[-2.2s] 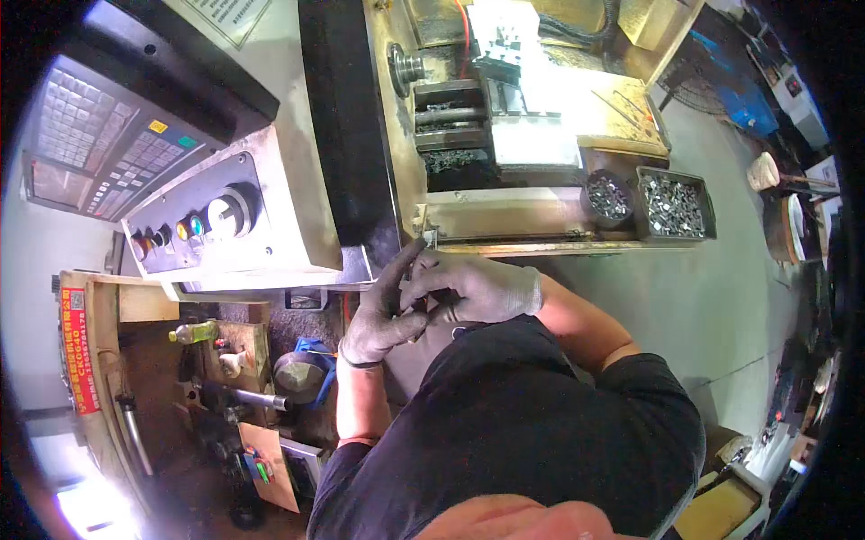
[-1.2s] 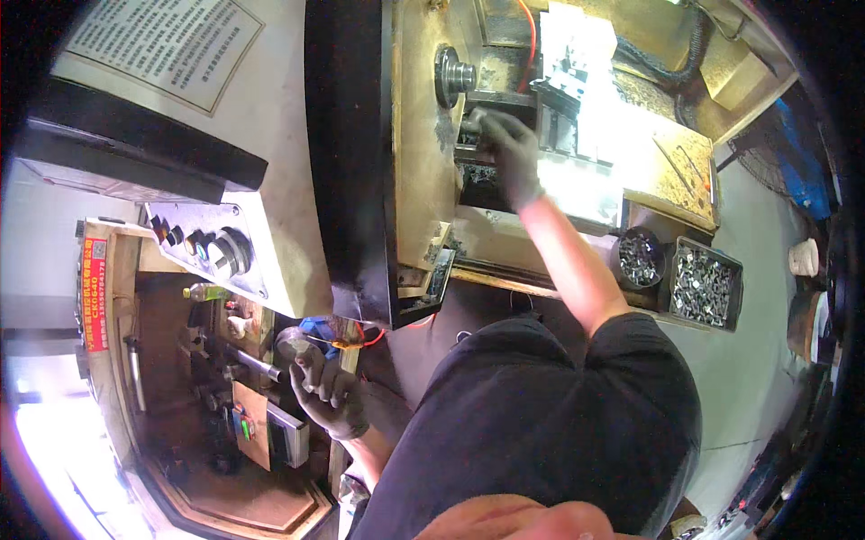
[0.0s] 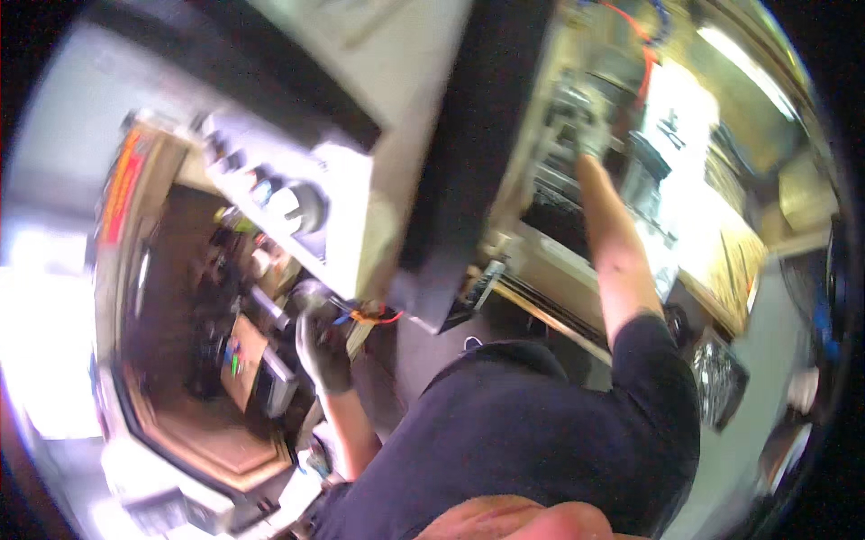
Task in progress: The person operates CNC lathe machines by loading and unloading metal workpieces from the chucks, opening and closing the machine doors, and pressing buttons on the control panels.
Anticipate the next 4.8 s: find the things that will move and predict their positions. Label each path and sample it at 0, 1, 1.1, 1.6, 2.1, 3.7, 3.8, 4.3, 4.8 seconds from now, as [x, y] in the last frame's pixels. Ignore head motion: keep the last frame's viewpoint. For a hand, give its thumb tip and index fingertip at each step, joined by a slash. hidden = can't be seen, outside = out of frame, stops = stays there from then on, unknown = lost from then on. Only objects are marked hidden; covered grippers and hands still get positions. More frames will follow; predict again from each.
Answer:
black sliding lathe door with grid window: [469, 169] [469, 169] [469, 169] [469, 169] [459, 148] [598, 317] [590, 318] [636, 368] [608, 520]
left hand: [307, 311]/[312, 300] [257, 201]/[252, 172] [258, 204]/[254, 175] [263, 211]/[258, 179] [361, 286]/[349, 256] [519, 365]/[528, 346] [522, 367]/[525, 350] [545, 386]/[560, 365] [535, 433]/[533, 443]
right hand: [576, 105]/[586, 102] [583, 108]/[588, 111] [581, 106]/[587, 109] [531, 212]/[526, 211] [594, 317]/[595, 316] [512, 468]/[514, 467] [502, 479]/[501, 479] [487, 487]/[486, 485] [453, 488]/[457, 492]

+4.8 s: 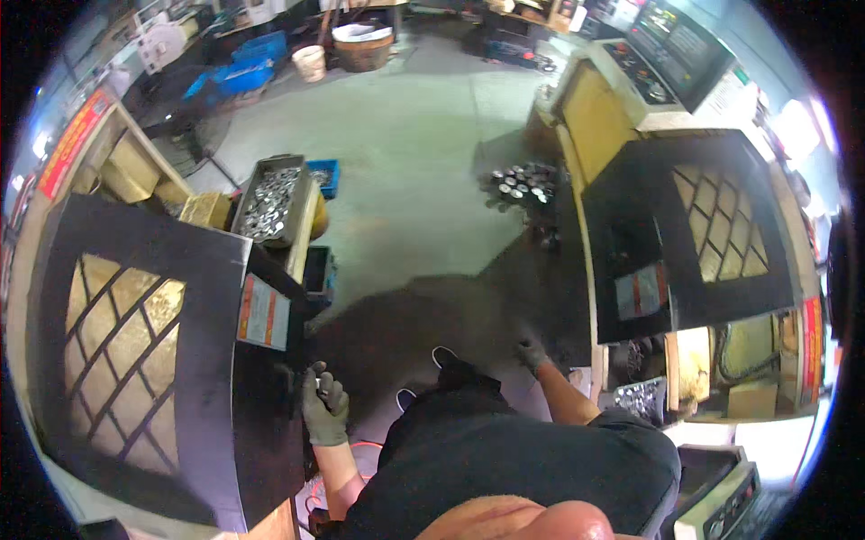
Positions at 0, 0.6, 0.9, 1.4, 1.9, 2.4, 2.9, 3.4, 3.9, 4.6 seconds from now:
black sliding lathe door with grid window: [689, 236] [691, 231] [689, 235] [689, 226] [691, 190] [682, 149] [684, 140] stops
small metal workpiece: hidden hidden hidden hidden hidden [601, 158] [624, 157] [627, 155] [618, 151] [617, 149]
handful of small metal blanks: [324, 383] [397, 308] [421, 270] [521, 233] [554, 190] hidden hidden hidden hidden hidden
left hand: [307, 374]/[320, 366] [388, 287]/[404, 280] [416, 247]/[431, 240] [532, 222]/[541, 228] [564, 180]/[569, 186] [603, 161]/[609, 165] [630, 165]/[635, 161] [627, 159]/[637, 154] [619, 156]/[627, 151] [620, 155]/[623, 148]
right hand: [517, 343]/[520, 335] [681, 304]/[697, 297] [684, 299]/[698, 302] [678, 303]/[691, 300] [676, 281]/[686, 276] [651, 213]/[675, 225] [643, 204]/[649, 206] [693, 238]/[694, 245] [680, 227]/[679, 230] [687, 223]/[685, 225]

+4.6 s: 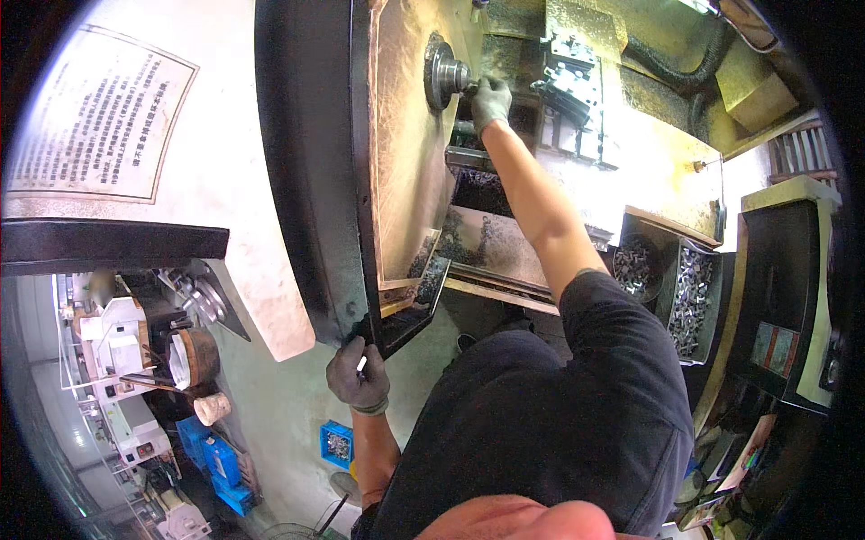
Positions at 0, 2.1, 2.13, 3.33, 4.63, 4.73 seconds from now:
small metal workpiece: [473, 82] [443, 247] [443, 247] hidden hidden hidden
small metal workpiece: [361, 364] [363, 368] [366, 372] [380, 357] [470, 78] [467, 80]
left hand: [368, 344]/[356, 341] [366, 342]/[340, 329] [369, 344]/[342, 331] [391, 329]/[356, 293] [367, 338]/[355, 323] [367, 339]/[355, 326]
right hand: [479, 76]/[480, 77] [465, 232]/[447, 190] [465, 233]/[447, 190] [405, 337]/[391, 298] [469, 72]/[476, 73] [470, 73]/[476, 73]

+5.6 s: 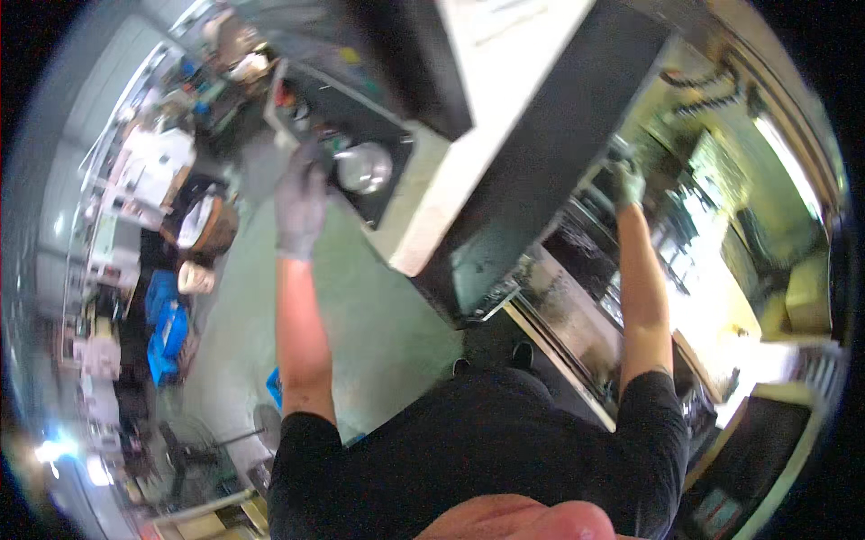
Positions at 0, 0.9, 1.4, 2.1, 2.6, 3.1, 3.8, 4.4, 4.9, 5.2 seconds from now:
black sliding lathe door with grid window: [547, 162] [547, 162] [512, 180] [533, 209] [577, 236] [605, 283] [624, 275] [624, 275] hidden hidden
handful of small metal blanks: hidden hidden hidden hidden hidden hidden hidden [386, 539] outside outside
left hand: [309, 170]/[310, 140] [309, 176]/[308, 152] [359, 264]/[351, 239] [428, 284]/[426, 263] [479, 346]/[485, 323] [517, 397]/[520, 380] [432, 482]/[436, 476] [372, 537]/[374, 531] outside outside
right hand: [606, 156]/[614, 146] [577, 217]/[578, 208] [631, 340]/[633, 333] [525, 472]/[525, 474] [566, 422]/[567, 421] [591, 460]/[591, 456] [596, 465]/[594, 467] [476, 400]/[478, 396] [349, 456]/[351, 453] [291, 517]/[293, 515]

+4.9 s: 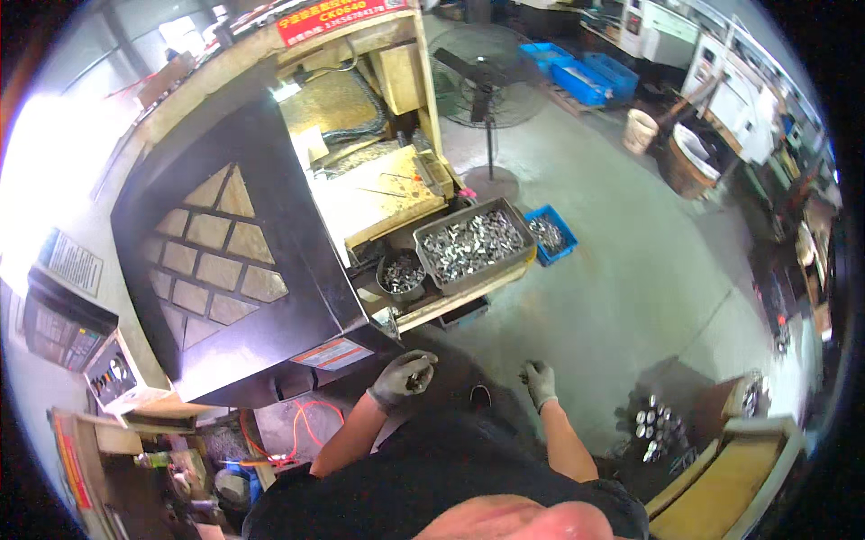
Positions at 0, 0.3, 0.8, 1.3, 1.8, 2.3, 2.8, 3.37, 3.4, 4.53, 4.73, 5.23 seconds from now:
black sliding lathe door with grid window: [243, 256] [243, 256] [266, 265] [253, 281] [210, 325] [171, 317] [149, 302] stops
small metal workpiece: hidden hidden hidden hidden hidden hidden hidden hidden hidden [197, 254] [219, 239] [205, 240]
handful of small metal blanks: [418, 378] [404, 373] [330, 431] [290, 462] hidden hidden hidden hidden hidden hidden [237, 491] hidden
left hand: [425, 361]/[434, 360] [391, 361]/[410, 361] [316, 420]/[325, 409] [278, 452]/[284, 442] [243, 443]/[250, 432] [194, 376]/[193, 363] [187, 376]/[179, 366] [186, 381]/[173, 371] [186, 379]/[171, 369] [168, 464]/[171, 458] [223, 487]/[221, 483] [195, 458]/[195, 453]
right hand: [527, 363]/[526, 361] [482, 282]/[479, 279] [358, 298]/[377, 269] [355, 296]/[368, 279] [270, 348]/[272, 322] [241, 381]/[229, 358] [236, 248]/[237, 245] [242, 236]/[241, 239] [240, 242]/[239, 244] [242, 243]/[247, 241] [245, 234]/[250, 234] [230, 245]/[239, 238]

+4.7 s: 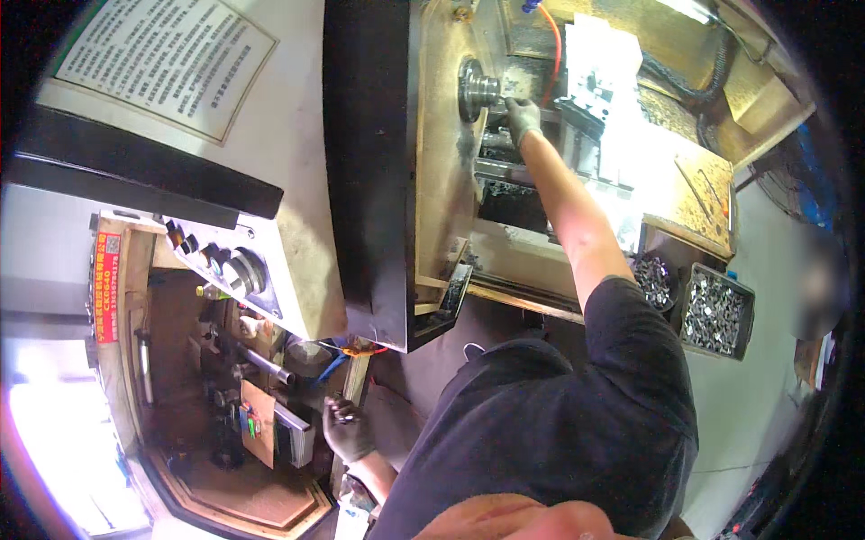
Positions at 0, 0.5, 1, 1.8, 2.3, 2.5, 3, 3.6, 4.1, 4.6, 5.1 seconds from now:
black sliding lathe door with grid window: [369, 175] [369, 175] [369, 175] [369, 175] [369, 175] [369, 175] [390, 190] [424, 180] [536, 193] [586, 213] [617, 348]
small metal workpiece: [504, 100] [489, 90] [484, 97] [490, 83] [493, 108] [493, 108] hidden hidden hidden hidden hidden
left hand: [324, 401]/[326, 398] [316, 380]/[316, 371] [230, 295]/[209, 275] [216, 290]/[202, 275] [225, 291]/[214, 263] [245, 296]/[226, 272] [354, 306]/[341, 288] [423, 314]/[412, 291] [497, 332]/[497, 306] [536, 351]/[538, 328] [575, 440]/[581, 425]
right hand: [506, 97]/[510, 100] [483, 99]/[495, 96] [493, 91]/[500, 93] [490, 97]/[496, 95] [505, 204]/[504, 201] [531, 283]/[529, 282] [646, 346]/[659, 337] [554, 479]/[556, 473] [573, 454]/[578, 448] [486, 508]/[483, 506] [440, 498]/[440, 494]

